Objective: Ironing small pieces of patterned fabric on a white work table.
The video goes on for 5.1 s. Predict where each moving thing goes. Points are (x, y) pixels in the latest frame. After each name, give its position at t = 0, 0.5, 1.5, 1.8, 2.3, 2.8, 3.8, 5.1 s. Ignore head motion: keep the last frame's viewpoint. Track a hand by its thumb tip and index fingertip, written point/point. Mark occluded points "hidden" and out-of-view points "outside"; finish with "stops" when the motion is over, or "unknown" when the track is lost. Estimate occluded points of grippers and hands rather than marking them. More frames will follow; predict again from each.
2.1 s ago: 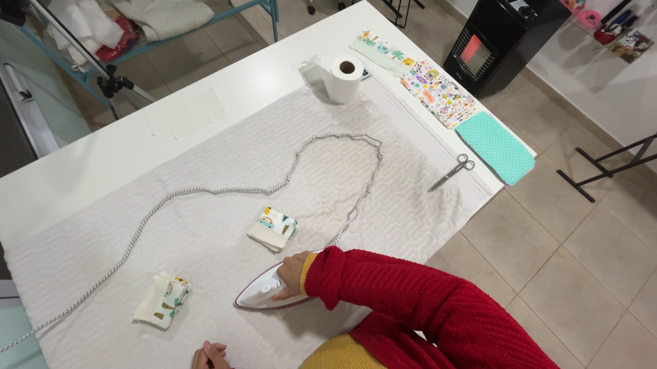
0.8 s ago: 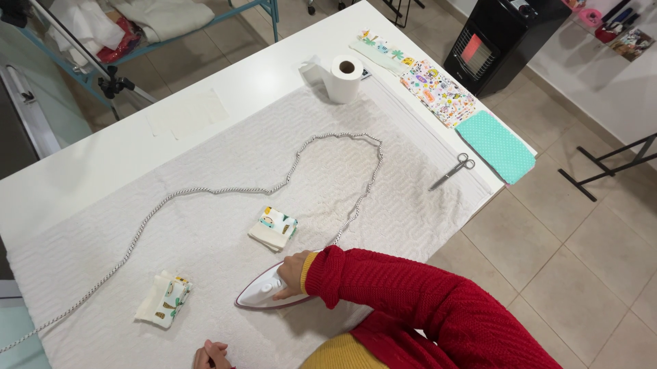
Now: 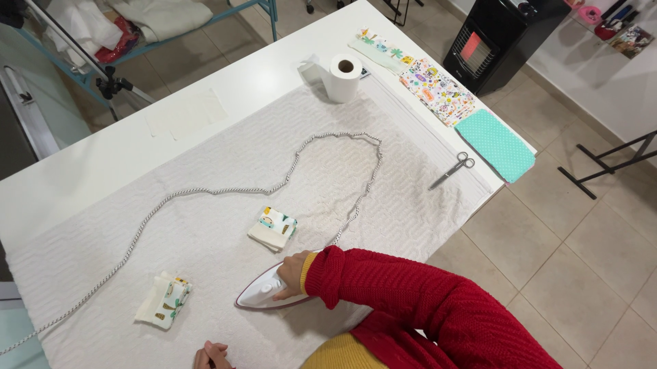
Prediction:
white and purple iron: (278, 286) (278, 286) (279, 284) (284, 289) (308, 279) (344, 256) (351, 245) (342, 251)
leopard-print fabric square: hidden hidden hidden hidden (282, 301) (288, 290) (283, 231) (263, 233)
palm-print fabric square: (165, 301) (165, 301) (165, 301) (165, 301) (165, 301) (165, 301) (165, 301) (277, 286)
left hand: (204, 339)/(222, 348) (204, 338)/(222, 348) (205, 335)/(222, 346) (207, 336)/(224, 345) (236, 332)/(236, 333) (275, 294)/(267, 289) (277, 214)/(283, 201) (274, 300)/(274, 288)
right hand: (276, 304)/(298, 282) (275, 303)/(297, 281) (277, 302)/(298, 280) (285, 307)/(299, 282) (305, 290)/(325, 271) (337, 262)/(356, 246) (344, 247)/(363, 236) (338, 254)/(354, 235)

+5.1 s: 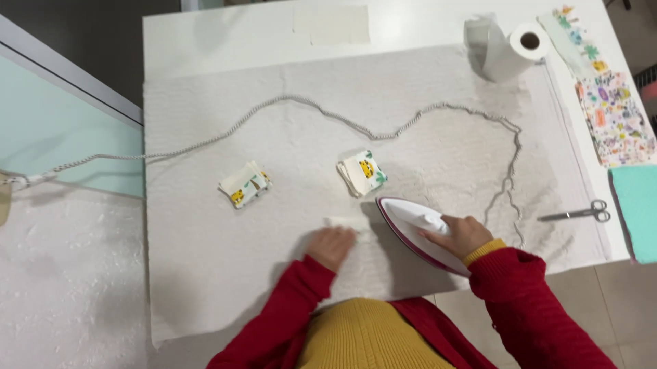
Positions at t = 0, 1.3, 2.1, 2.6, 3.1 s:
white and purple iron: (424, 232) (348, 249) (356, 250) stops
left hand: (339, 238)/(345, 229) (287, 222)/(288, 219) (358, 167)/(354, 155) (359, 167)/(353, 163) (366, 173)/(359, 166)
right hand: (421, 233)/(442, 223) (338, 266)/(360, 255) (345, 261)/(367, 250) stops

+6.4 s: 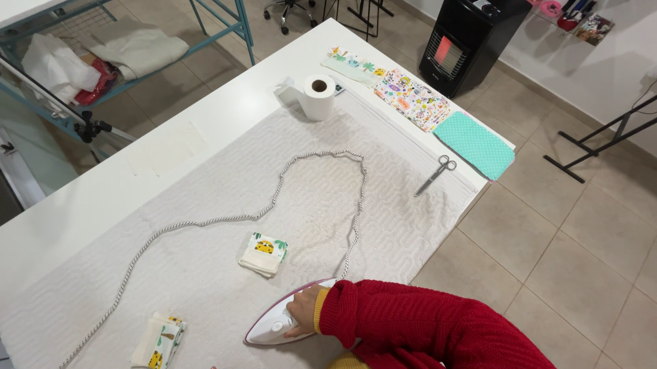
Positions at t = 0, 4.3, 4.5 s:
white and purple iron: (289, 316) (254, 349) (271, 349)
right hand: (288, 341)/(307, 315) (254, 368)/(274, 345) (271, 367)/(283, 336)

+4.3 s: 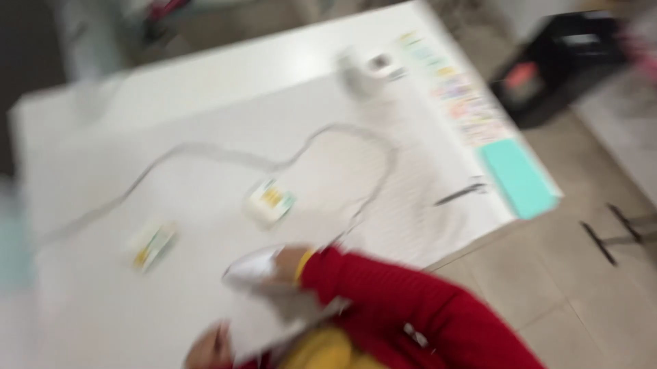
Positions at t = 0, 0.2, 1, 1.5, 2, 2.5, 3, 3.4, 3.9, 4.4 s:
white and purple iron: (268, 269) (283, 274) (329, 242) (370, 226) (353, 223) (282, 239) (285, 246) (331, 234) (363, 209) (358, 210)
palm-print fabric square: hidden hidden (290, 253) (301, 246) (283, 232) (279, 233) (275, 234) (271, 235) (278, 231) (285, 175)
left hand: (227, 347)/(230, 344) (227, 320)/(227, 320) (269, 251)/(260, 243) (294, 245)/(281, 241) (285, 255)/(288, 250) (247, 286)/(250, 294) (246, 278)/(252, 289) (292, 261)/(283, 246) (294, 249)/(292, 247) (274, 182)/(278, 178)
right hand: (265, 285)/(285, 272) (279, 289)/(295, 267) (322, 251)/(347, 238) (363, 229)/(385, 216) (349, 225)/(370, 211) (274, 246)/(301, 229) (279, 255)/(303, 241) (321, 238)/(348, 228) (357, 208)/(384, 207) (353, 211)/(380, 212)

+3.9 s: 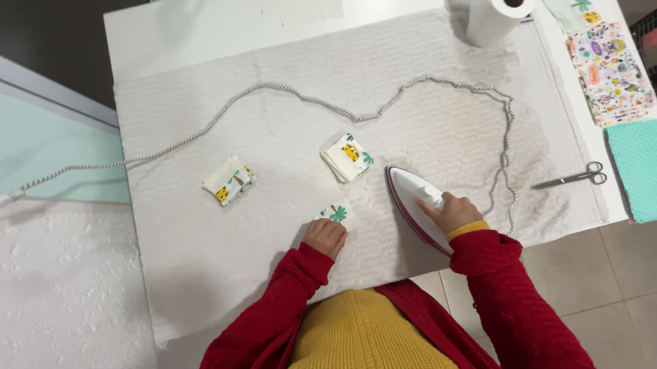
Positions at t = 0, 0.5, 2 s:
white and purple iron: (423, 206) (418, 207) (407, 220)
palm-print fabric square: (335, 215) (343, 153) (343, 163)
leopard and palm fabric square: (229, 181) (229, 181) (323, 231)
left hand: (343, 234)/(341, 231) (329, 157)/(332, 153) (334, 238)/(332, 229)
right hand: (418, 205)/(445, 208) (414, 207)/(440, 212) (403, 222)/(429, 213)

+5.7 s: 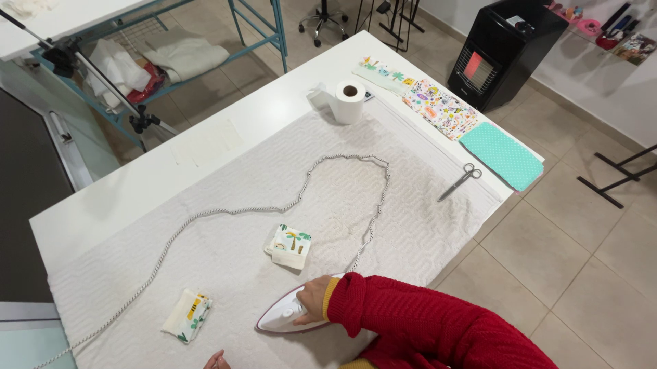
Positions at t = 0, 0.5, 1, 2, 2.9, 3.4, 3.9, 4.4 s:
white and purple iron: (300, 307) (300, 307) (300, 308) (301, 306) (292, 306) (301, 315) (331, 299) (370, 282)
right hand: (296, 328)/(315, 304) (295, 328)/(314, 305) (297, 327)/(316, 306) (296, 326)/(315, 304) (290, 323)/(308, 299) (301, 329)/(315, 303) (326, 307)/(350, 292) (363, 288)/(387, 274)

